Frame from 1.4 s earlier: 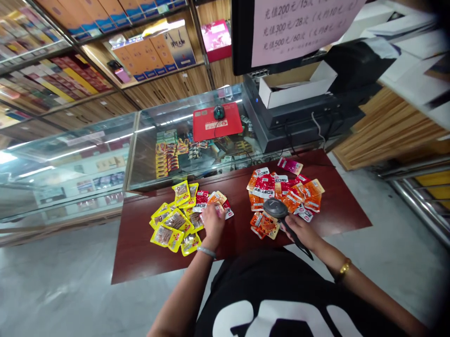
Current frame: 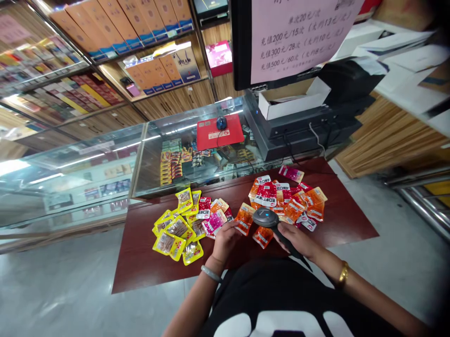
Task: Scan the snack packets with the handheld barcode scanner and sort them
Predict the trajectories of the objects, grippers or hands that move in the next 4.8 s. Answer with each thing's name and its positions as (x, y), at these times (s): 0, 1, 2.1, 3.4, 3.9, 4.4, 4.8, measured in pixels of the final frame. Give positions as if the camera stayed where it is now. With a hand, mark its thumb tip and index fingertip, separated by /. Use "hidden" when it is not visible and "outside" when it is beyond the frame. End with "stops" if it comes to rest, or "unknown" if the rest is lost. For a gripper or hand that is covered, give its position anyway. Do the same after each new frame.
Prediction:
handheld barcode scanner: (266, 219) (282, 216) (263, 228) (283, 208) (265, 209) (271, 213) (284, 213)
orange snack packet: (244, 219) (207, 207) (207, 207) hidden hidden hidden hidden
orange snack packet: (263, 237) (263, 237) (221, 218) (211, 216) stops
red snack packet: hidden hidden hidden (262, 206) (243, 212) (240, 222) (237, 230)
left hand: (237, 232)/(241, 236) (249, 227)/(244, 220) (217, 226)/(208, 220) (264, 213)/(258, 207) (241, 218)/(235, 216) (260, 205)/(253, 197) (276, 197)/(271, 182)
right hand: (277, 224)/(280, 236) (292, 222)/(290, 237) (273, 235)/(273, 243) (294, 215)/(290, 225) (274, 215)/(275, 225) (280, 220)/(277, 227) (291, 220)/(286, 227)

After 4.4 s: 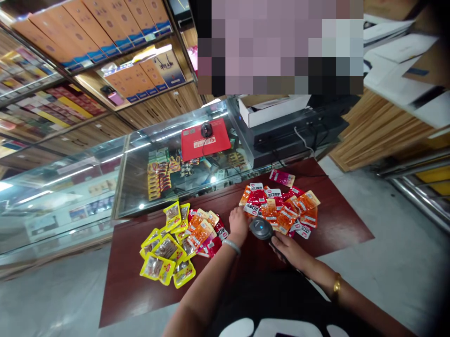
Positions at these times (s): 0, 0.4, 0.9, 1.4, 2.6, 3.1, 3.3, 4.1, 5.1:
handheld barcode scanner: (262, 228) (276, 227) (274, 226) (280, 227) (254, 236) (266, 228) (267, 227) (258, 231) (264, 225)
red snack packet: (229, 238) (227, 247) (224, 258) stops
red snack packet: (257, 193) (257, 193) (257, 193) (259, 194) (201, 221) (199, 223) (199, 223) hidden hidden
red snack packet: hidden hidden hidden hidden (248, 207) (254, 206) (250, 212) (201, 222) (201, 225)
left hand: (252, 217)/(245, 207) (268, 206)/(262, 190) (250, 202)/(250, 202) (260, 200)/(256, 186) (207, 220)/(199, 212) (254, 212)/(245, 205) (251, 216)/(247, 216) (206, 226)/(197, 217) (254, 202)/(242, 195)
right hand: (271, 237)/(269, 243) (283, 236)/(279, 241) (283, 235)/(280, 240) (288, 236)/(285, 242) (261, 244)/(264, 251) (273, 237)/(271, 241) (275, 237)/(273, 242) (265, 240)/(266, 247) (271, 234)/(269, 238)

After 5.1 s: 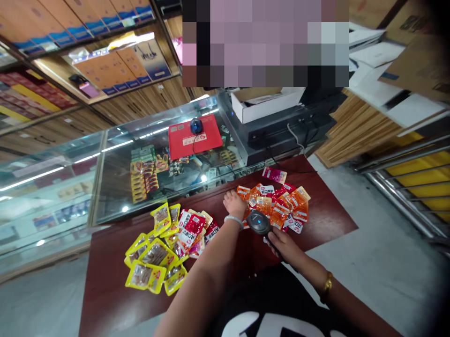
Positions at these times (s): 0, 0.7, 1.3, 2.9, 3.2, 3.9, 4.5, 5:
handheld barcode scanner: (259, 224) (250, 231) (264, 230) (278, 234) (283, 231) (276, 226) (254, 234) (277, 238)
orange snack packet: (243, 195) (232, 208) (207, 202) stops
orange snack packet: hidden (242, 212) (242, 214) (210, 225) stops
orange snack packet: hidden hidden (264, 208) (264, 208) (266, 211) (249, 212) (225, 225) (229, 228)
left hand: (247, 201)/(236, 195) (230, 207)/(228, 209) (244, 223)/(233, 215) unknown
right hand: (267, 233)/(264, 236) (259, 239)/(259, 246) (272, 240)/(271, 247) (287, 245)/(284, 252) (294, 241)/(288, 246) (285, 237)/(281, 242) (265, 245)/(264, 250) (286, 250)/(283, 256)

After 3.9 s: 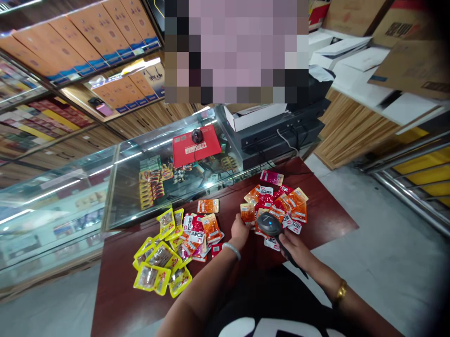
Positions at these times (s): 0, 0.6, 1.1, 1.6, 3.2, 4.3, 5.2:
handheld barcode scanner: (270, 225) (251, 233) (273, 237) (285, 236) (252, 245) (276, 241) (275, 239)
orange snack packet: (247, 213) (225, 226) (230, 229) stops
orange snack packet: hidden hidden (264, 216) (269, 218) (236, 225) (217, 216) (217, 216)
orange snack packet: hidden hidden hidden hidden (253, 230) (261, 231) (222, 233)
left hand: (253, 223)/(245, 218) (227, 236)/(220, 231) unknown
right hand: (278, 233)/(277, 240) (259, 242)/(260, 248) (280, 247)/(279, 254) (294, 246)/(292, 255) (261, 254)/(265, 262) (285, 251)/(286, 260) (284, 247)/(282, 254)

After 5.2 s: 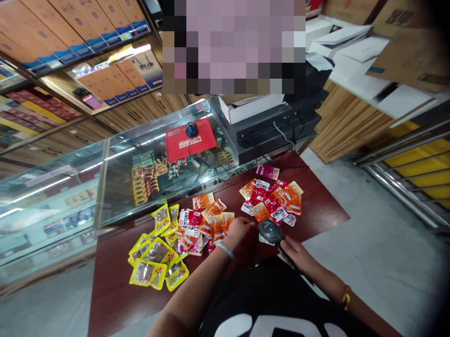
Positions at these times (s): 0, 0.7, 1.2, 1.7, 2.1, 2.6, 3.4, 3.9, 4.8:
handheld barcode scanner: (271, 232) (280, 229) (253, 231) (259, 232) (272, 230) (274, 214) (271, 216) (255, 223) (267, 221)
orange snack packet: (260, 212) (264, 214) (235, 223) (227, 223) hidden hidden (242, 215) stops
red snack packet: (259, 189) (259, 189) (259, 189) (259, 189) (259, 189) (259, 189) (254, 191) (218, 212) (219, 209)
left hand: (253, 225)/(252, 227) (260, 218)/(260, 219) (239, 228)/(238, 231) (226, 224)/(220, 215) (255, 227)/(254, 204) (256, 201)/(250, 189) (249, 194)/(250, 196) (216, 211)/(211, 208) (245, 191)/(245, 195)
right hand: (280, 240)/(278, 247) (289, 239)/(287, 248) (262, 238)/(264, 247) (267, 241)/(269, 249) (281, 238)/(279, 245) (281, 222)/(277, 228) (279, 224)/(277, 232) (263, 230)/(261, 236) (274, 229)/(269, 234)

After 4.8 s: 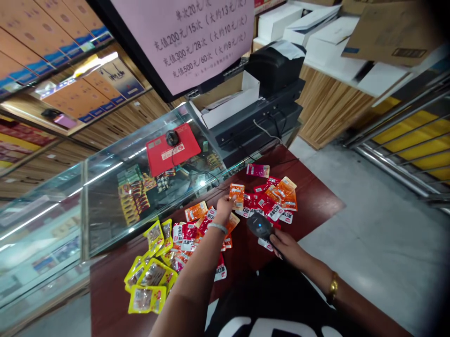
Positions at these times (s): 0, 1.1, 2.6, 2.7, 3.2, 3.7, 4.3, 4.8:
handheld barcode scanner: (261, 227) (265, 233) (276, 233) (276, 233) (260, 230) (275, 248) (272, 243) (250, 244)
orange snack packet: (237, 196) (197, 208) stops
red snack packet: (247, 206) (245, 203) (213, 224) stops
red snack packet: hidden (257, 208) (258, 204) (255, 205) (241, 220) (193, 227) stops
red snack packet: (267, 242) (267, 242) (267, 242) (267, 242) (267, 242) (267, 242) (250, 234) (211, 245)
left hand: (237, 196)/(237, 199) (246, 208)/(238, 203) (258, 212)/(250, 207) (254, 213)/(247, 209) (241, 233)/(234, 226) (253, 240)/(245, 227) (250, 237)/(244, 231) (212, 249)/(204, 243)
right hand: (268, 235)/(265, 239) (272, 242)/(272, 249) (284, 244)/(280, 247) (283, 244)/(280, 247) (269, 241)/(268, 248) (283, 259)/(279, 260) (281, 254)/(279, 261) (260, 255)/(262, 260)

